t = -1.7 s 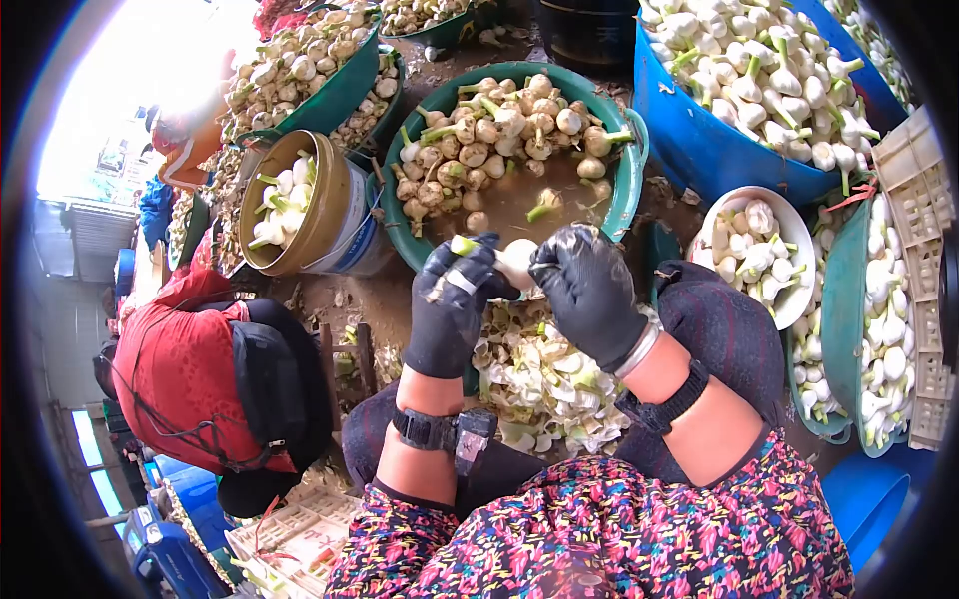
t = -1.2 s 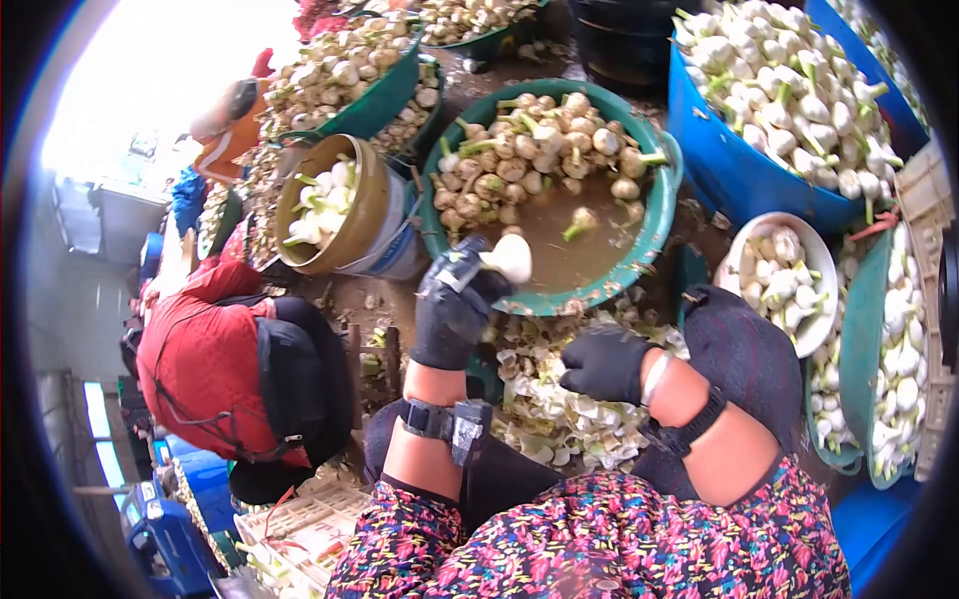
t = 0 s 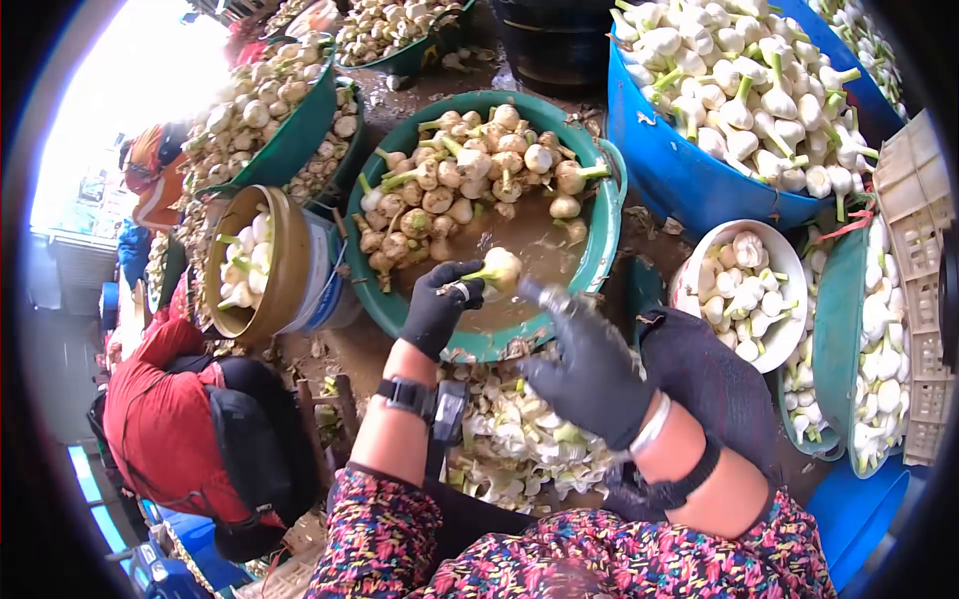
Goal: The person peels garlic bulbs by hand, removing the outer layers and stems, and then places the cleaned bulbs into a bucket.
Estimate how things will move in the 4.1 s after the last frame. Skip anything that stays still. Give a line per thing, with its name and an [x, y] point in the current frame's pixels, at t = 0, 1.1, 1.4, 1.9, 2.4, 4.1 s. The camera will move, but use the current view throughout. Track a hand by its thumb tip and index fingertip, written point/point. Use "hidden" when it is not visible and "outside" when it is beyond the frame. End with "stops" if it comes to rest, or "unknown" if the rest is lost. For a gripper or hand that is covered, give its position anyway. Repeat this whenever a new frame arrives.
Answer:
garlic bulb with thick green stem: [499, 270] [504, 368] [502, 353] [501, 370] [489, 391] [227, 311]
left hand: [478, 283]/[479, 266] [462, 376]/[464, 343] [466, 371]/[463, 330] [450, 377]/[442, 336] [444, 411]/[438, 371] [227, 322]/[244, 297]
right hand: [529, 359]/[529, 292] [529, 326]/[489, 345] [505, 387]/[498, 314] [530, 365]/[481, 358] [500, 389]/[479, 334] [547, 438]/[543, 433]

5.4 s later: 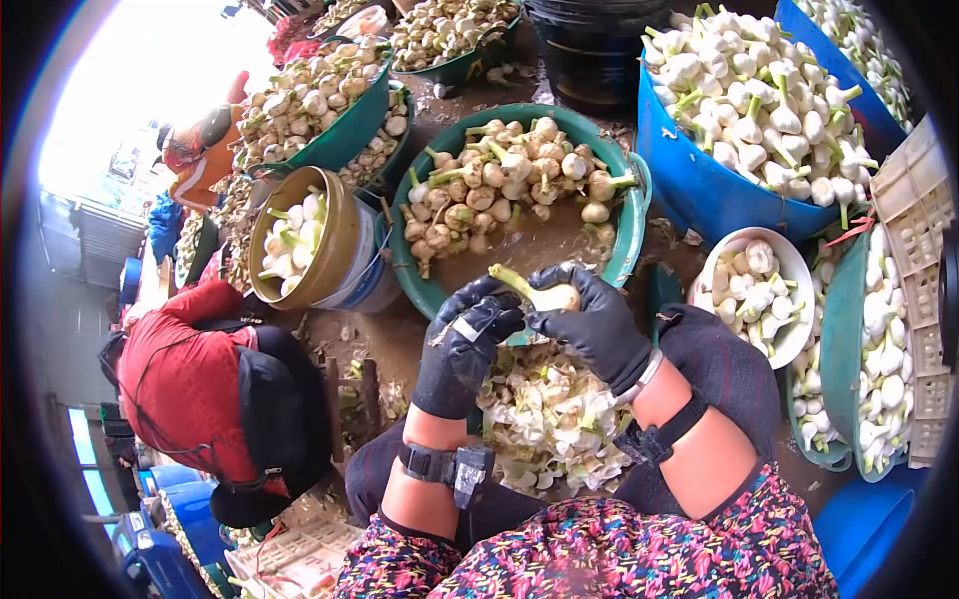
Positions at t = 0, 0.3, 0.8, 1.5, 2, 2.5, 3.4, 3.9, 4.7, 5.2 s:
slender garlic bulb with long stem: [550, 298] [536, 317] [540, 299] [535, 336] [534, 334] [474, 311] hidden hidden hidden hidden
large garlic bulb with green stem: hidden hidden hidden hidden hidden hidden [479, 217] [541, 275] [547, 352] [537, 341]
left hand: [500, 311]/[504, 287] [503, 311]/[513, 288] [499, 315]/[512, 296] [502, 332]/[510, 310] [496, 341]/[507, 303] [427, 303]/[449, 289] [469, 222]/[463, 206] [504, 275]/[522, 256] [511, 327]/[522, 290] [500, 326]/[505, 299]
right hand: [533, 321]/[537, 289] [518, 345]/[534, 296] [539, 320]/[544, 277] [551, 290]/[515, 311] [544, 301]/[515, 306] [556, 414]/[548, 400] [534, 353]/[539, 324] [529, 308]/[545, 247] [549, 308]/[525, 334] [547, 314]/[536, 293]

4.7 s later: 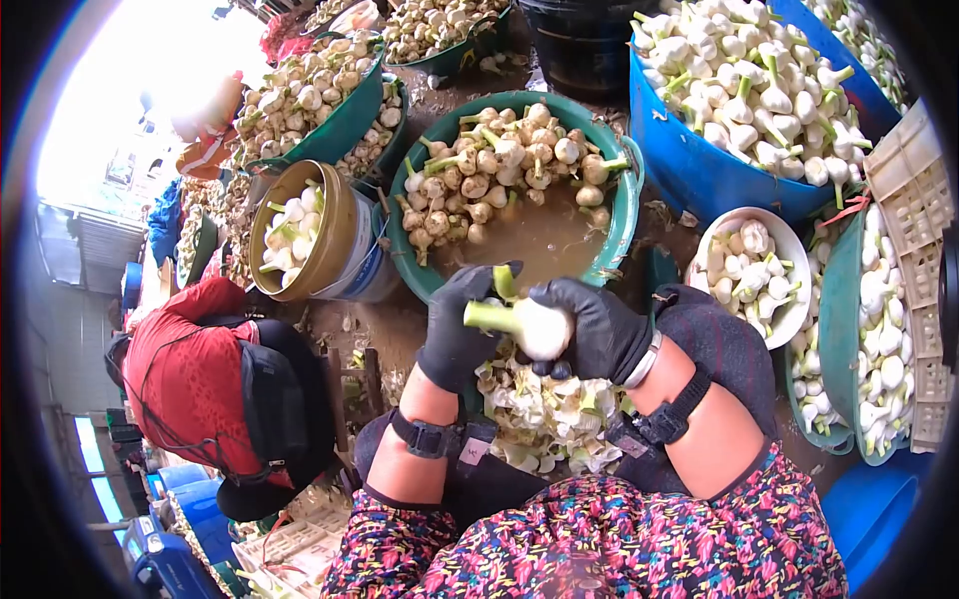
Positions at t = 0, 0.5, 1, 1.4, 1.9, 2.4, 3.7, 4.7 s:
large garlic bulb with green stem: [539, 328] [528, 318] [468, 285] [404, 255] hidden hidden hidden hidden
round garlic bulb with thin stem: hidden hidden hidden hidden hidden [460, 205] [496, 299] [469, 286]
left hand: [504, 305]/[513, 269] [492, 303]/[497, 277] [419, 273]/[441, 268] [363, 260]/[378, 244] [441, 238]/[431, 229] [450, 219]/[456, 205] [511, 331]/[493, 264] [468, 309]/[464, 251]
right hand: [539, 284]/[516, 311] [538, 291]/[526, 271] [534, 384]/[551, 368] [532, 303]/[554, 307] [538, 358]/[538, 353] [533, 286]/[526, 261] [555, 284]/[555, 289] [548, 327]/[540, 314]

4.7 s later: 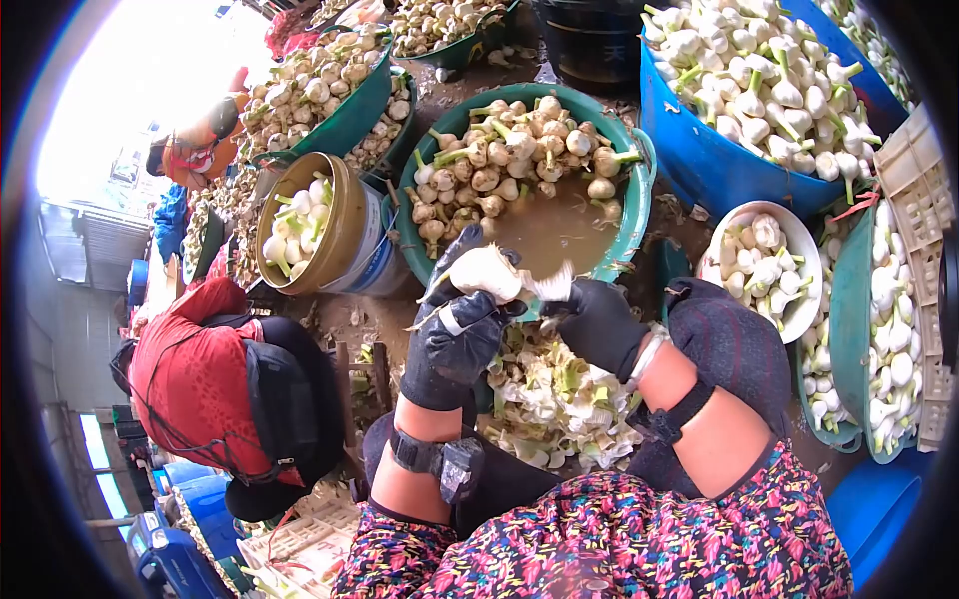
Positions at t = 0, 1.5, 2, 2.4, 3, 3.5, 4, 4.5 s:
round garlic bulb with thin stem: [485, 276] [537, 294] [540, 294] [543, 309] [670, 234] hidden hidden hidden
small garlic bulb: hidden hidden hidden hidden hidden hidden [466, 195] [545, 247]
left hand: [485, 299]/[480, 240] [529, 323]/[530, 255] [518, 306]/[527, 246] [535, 347]/[537, 270] [670, 254]/[650, 187] [503, 271]/[493, 255] [479, 218]/[483, 204] [507, 246]/[525, 230]
right hand: [564, 320]/[556, 306] [579, 255]/[583, 259] [566, 287]/[556, 265] [586, 247]/[585, 238] [566, 390]/[570, 380] [559, 332]/[563, 332] [544, 308]/[547, 281] [536, 277]/[540, 222]

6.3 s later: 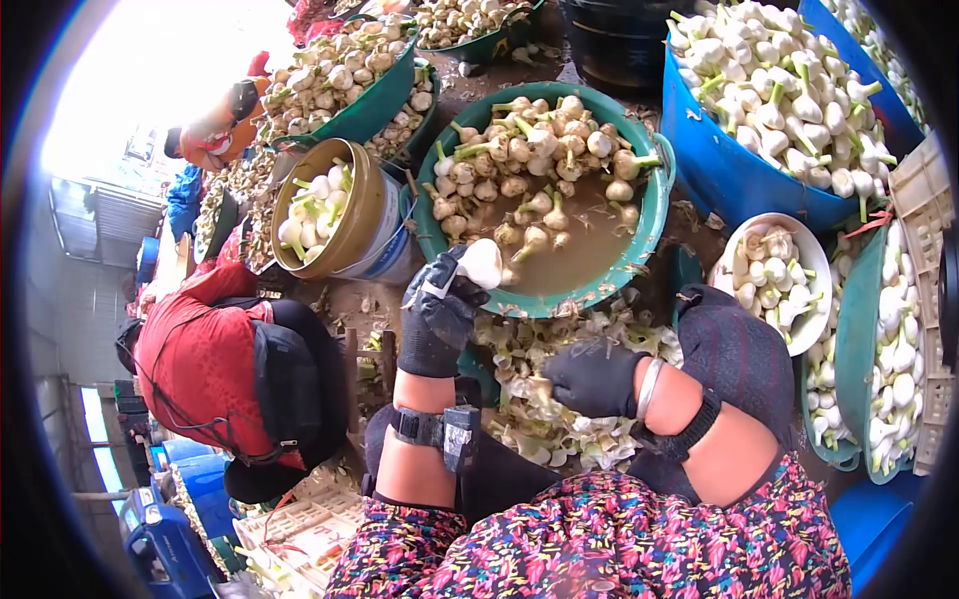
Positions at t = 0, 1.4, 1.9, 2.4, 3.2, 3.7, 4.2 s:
garlic bulb with green stem: hidden [568, 254] [563, 273] [556, 338] [566, 319] [477, 270] [474, 275]
left hand: [445, 263]/[465, 253] [533, 261]/[546, 246] [524, 274]/[530, 254] [527, 307]/[530, 282] [532, 305]/[534, 287] [430, 263]/[444, 252] [428, 268]/[437, 249]
right hand: [558, 392]/[549, 379] [568, 278]/[576, 209] [558, 300]/[561, 244] [567, 302]/[531, 317] [558, 281]/[545, 274] [562, 387]/[558, 355] [598, 259]/[602, 248]

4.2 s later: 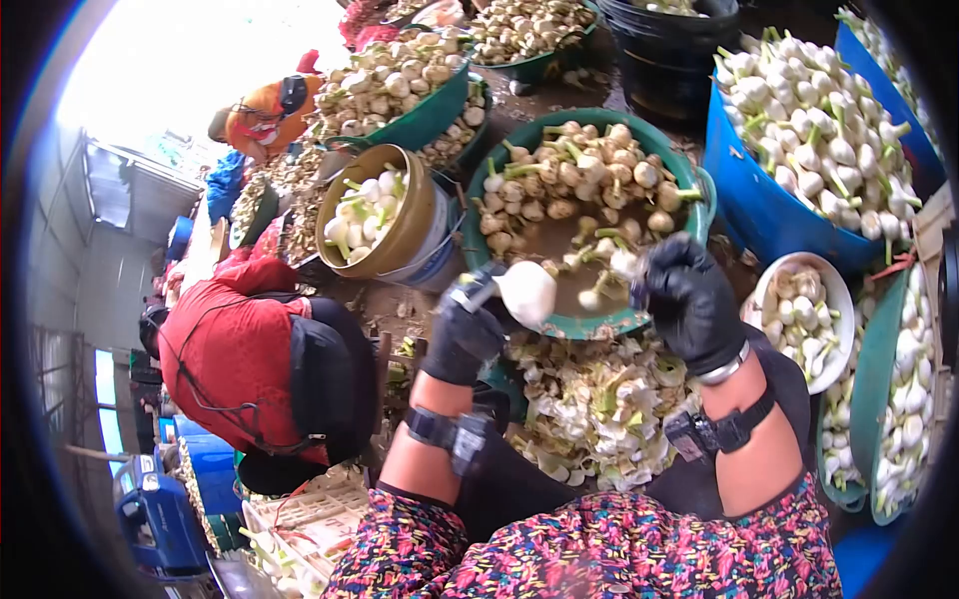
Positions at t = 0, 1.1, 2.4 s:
garlic bulb with green stem: hidden [572, 263] [620, 273]
left hand: [484, 281]/[493, 264] [554, 259]/[554, 256] [602, 265]/[608, 259]
right hand: [647, 288]/[651, 278] [632, 281]/[632, 266] [617, 297]/[641, 247]

